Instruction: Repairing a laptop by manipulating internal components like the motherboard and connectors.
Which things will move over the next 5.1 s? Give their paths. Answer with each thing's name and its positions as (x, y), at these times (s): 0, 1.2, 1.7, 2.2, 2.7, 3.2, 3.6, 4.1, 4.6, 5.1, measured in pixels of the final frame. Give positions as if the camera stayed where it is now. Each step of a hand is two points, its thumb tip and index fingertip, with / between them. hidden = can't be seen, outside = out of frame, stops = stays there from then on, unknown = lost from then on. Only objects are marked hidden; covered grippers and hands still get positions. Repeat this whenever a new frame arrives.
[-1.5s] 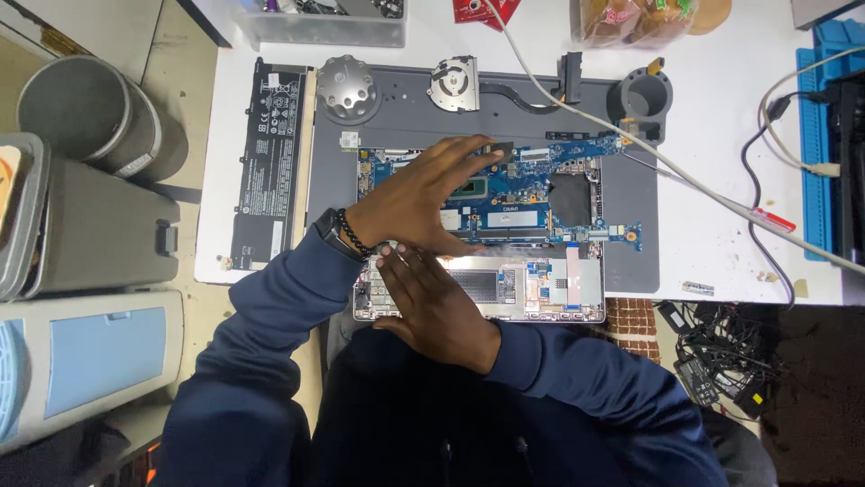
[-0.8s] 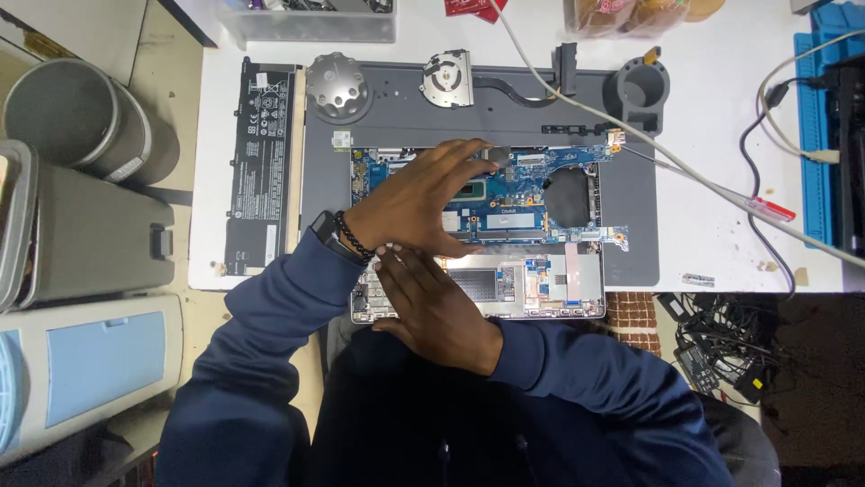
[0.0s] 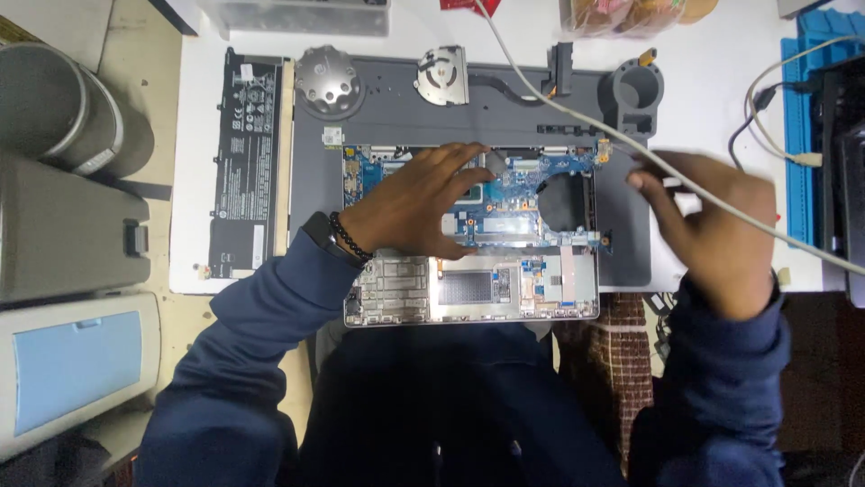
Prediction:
right hand: (636, 174)/(636, 162) (532, 139)/(517, 144) (546, 142)/(532, 135) (550, 157)/(513, 160) (546, 145)/(536, 139) (576, 157)/(563, 119) (578, 299)/(562, 278) (562, 285)/(557, 252) (555, 284)/(541, 255) (551, 286)/(546, 259)

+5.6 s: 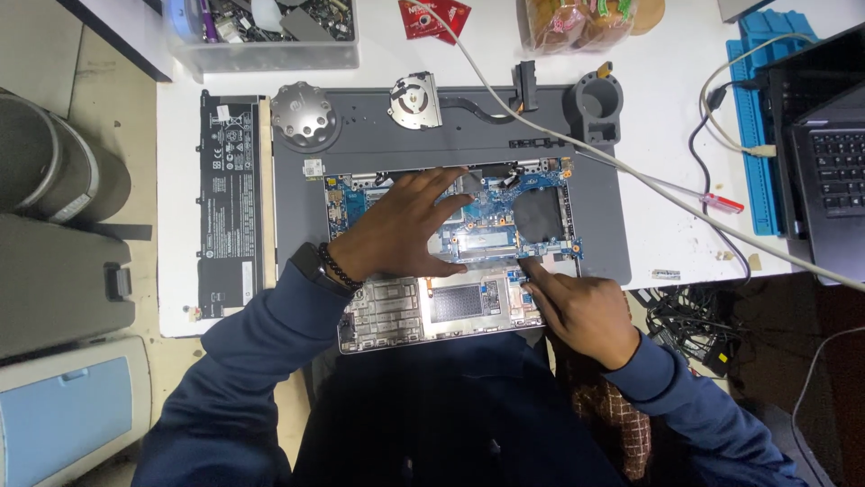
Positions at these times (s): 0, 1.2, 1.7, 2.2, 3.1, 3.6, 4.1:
blue laptop motherboard: (468, 219) (467, 220) (470, 219) (460, 217) (448, 216) stops
left hand: (463, 273)/(467, 200) (464, 278)/(467, 202) (468, 275)/(467, 205) (468, 268)/(463, 190) (422, 185)/(437, 177) (422, 188)/(437, 180) (361, 187)/(376, 167)
right hand: (528, 289)/(524, 262) (537, 280)/(527, 266) (529, 278)/(527, 268) (530, 274)/(529, 265) (535, 280)/(558, 258) (557, 288)/(566, 266) (549, 256)/(553, 241)

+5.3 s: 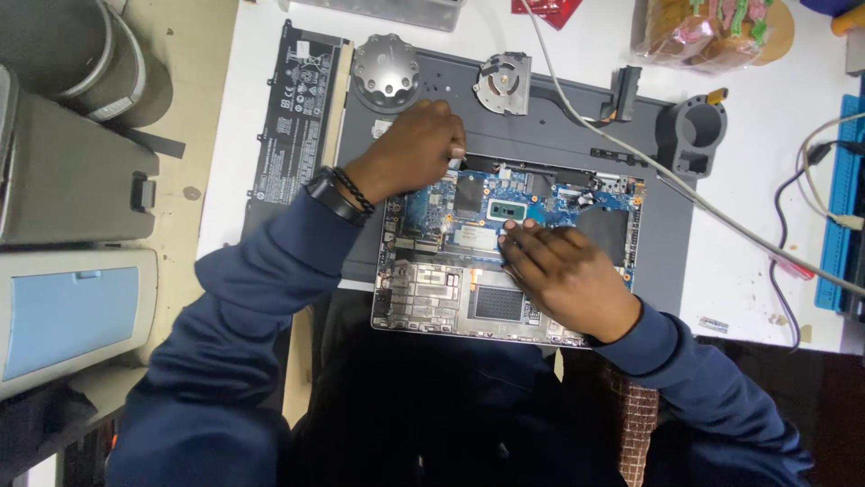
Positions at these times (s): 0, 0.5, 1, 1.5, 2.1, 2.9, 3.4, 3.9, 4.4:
left hand: (460, 158)/(450, 151) (445, 141)/(453, 147) (468, 181)/(459, 157) (472, 160)/(454, 157) (453, 154)/(475, 152) (413, 192)/(405, 147) (411, 190)/(403, 156) (435, 234)/(471, 204) (455, 255)/(472, 213)
right hand: (510, 266)/(505, 245) (520, 261)/(501, 248) (510, 268)/(504, 253) (512, 270)/(509, 260) (514, 271)/(510, 261) (568, 300)/(576, 266) (598, 296)/(604, 276) (599, 311)/(612, 299) (600, 309)/(603, 307)

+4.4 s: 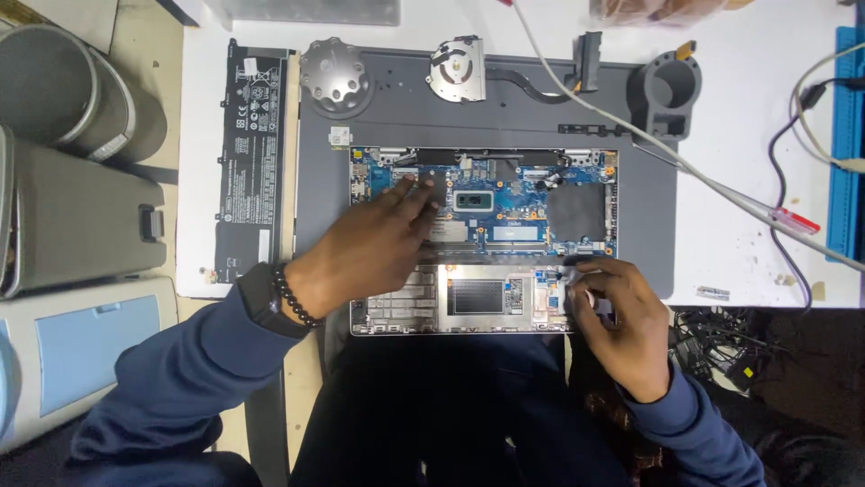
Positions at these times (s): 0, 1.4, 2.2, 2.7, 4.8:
blue laptop motherboard: (478, 206) (468, 212) (491, 204) (508, 206) hidden
open silver laptop chassis: (481, 249) (481, 249) (467, 247) (460, 244) (509, 225)
left hand: (423, 251)/(435, 207) (385, 262)/(387, 266) (363, 308)/(365, 287) (346, 287)/(335, 259) unknown
right hand: (577, 289)/(578, 287) (576, 267)/(568, 253) (555, 254)/(567, 234) (558, 227)/(562, 211) (419, 208)/(414, 114)

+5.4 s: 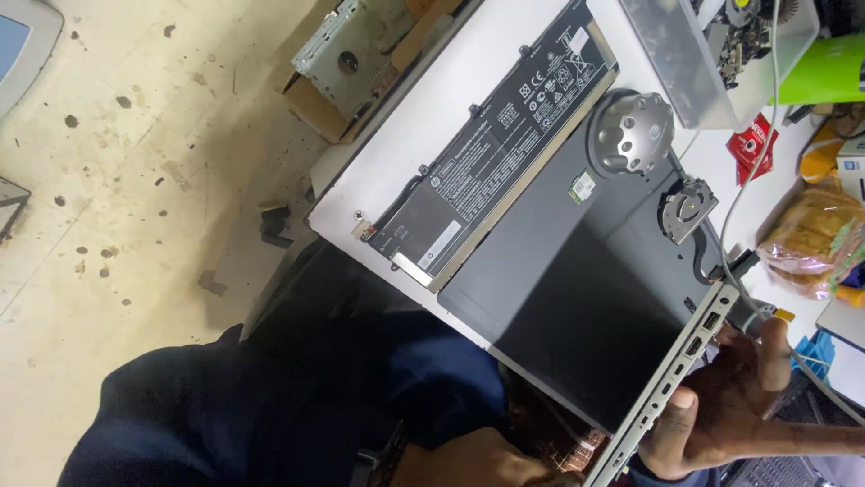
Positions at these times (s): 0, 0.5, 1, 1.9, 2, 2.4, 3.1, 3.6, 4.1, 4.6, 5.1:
blue laptop motherboard: hidden (648, 357) (619, 336) (611, 370) (614, 385) (633, 439) (634, 440) (612, 413) (613, 392) (583, 365) (587, 366)
open silver laptop chassis: (666, 383) (614, 389) (599, 376) (621, 443) (627, 467) outside outside outside (590, 437) (575, 418) (588, 434)
right hand: (680, 393)/(811, 377) (672, 384)/(759, 354) (662, 412)/(723, 382) (669, 432)/(672, 408) (674, 436)/(668, 409) (672, 433)/(663, 404) (667, 433)/(663, 400) (668, 434)/(661, 405) (631, 452)/(655, 415) (639, 426)/(648, 390) (639, 399)/(639, 405)

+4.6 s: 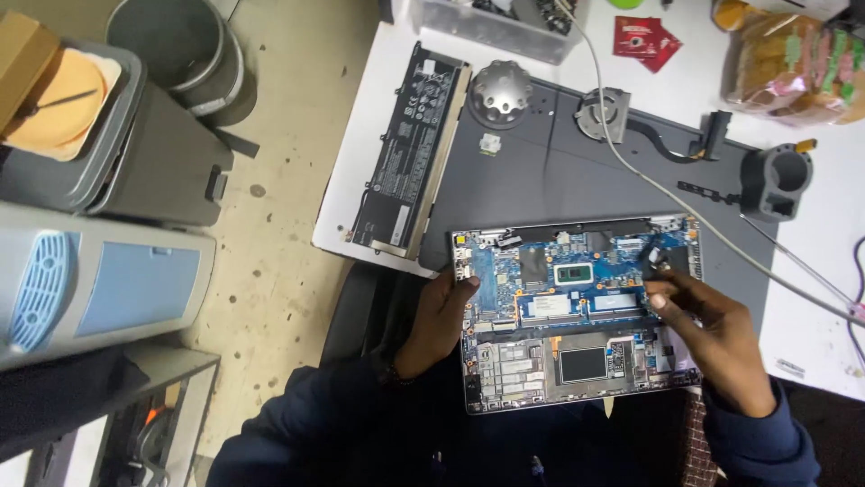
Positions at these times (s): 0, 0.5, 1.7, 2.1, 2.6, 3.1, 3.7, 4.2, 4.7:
blue laptop motherboard: (577, 277) (592, 281) (613, 301) (601, 292) (592, 286) (569, 285) stops
open silver laptop chassis: (580, 319) (577, 319) (555, 319) (552, 316) (553, 313) (543, 314) (555, 314) stops
left hand: (474, 279)/(458, 298) (475, 278)/(469, 296) (452, 264)/(459, 288) (449, 264)/(454, 292) (448, 260)/(461, 287) (460, 269)/(470, 259) (467, 267)/(475, 249) (466, 268)/(476, 244) (470, 268)/(473, 260)
right hand: (653, 305)/(653, 273) (652, 286)/(660, 293) (679, 306)/(691, 317) (654, 293)/(666, 300) (644, 294)/(654, 299) (631, 293)/(642, 298) (626, 294)/(639, 302) (667, 283)/(665, 276) (667, 248)/(663, 238)

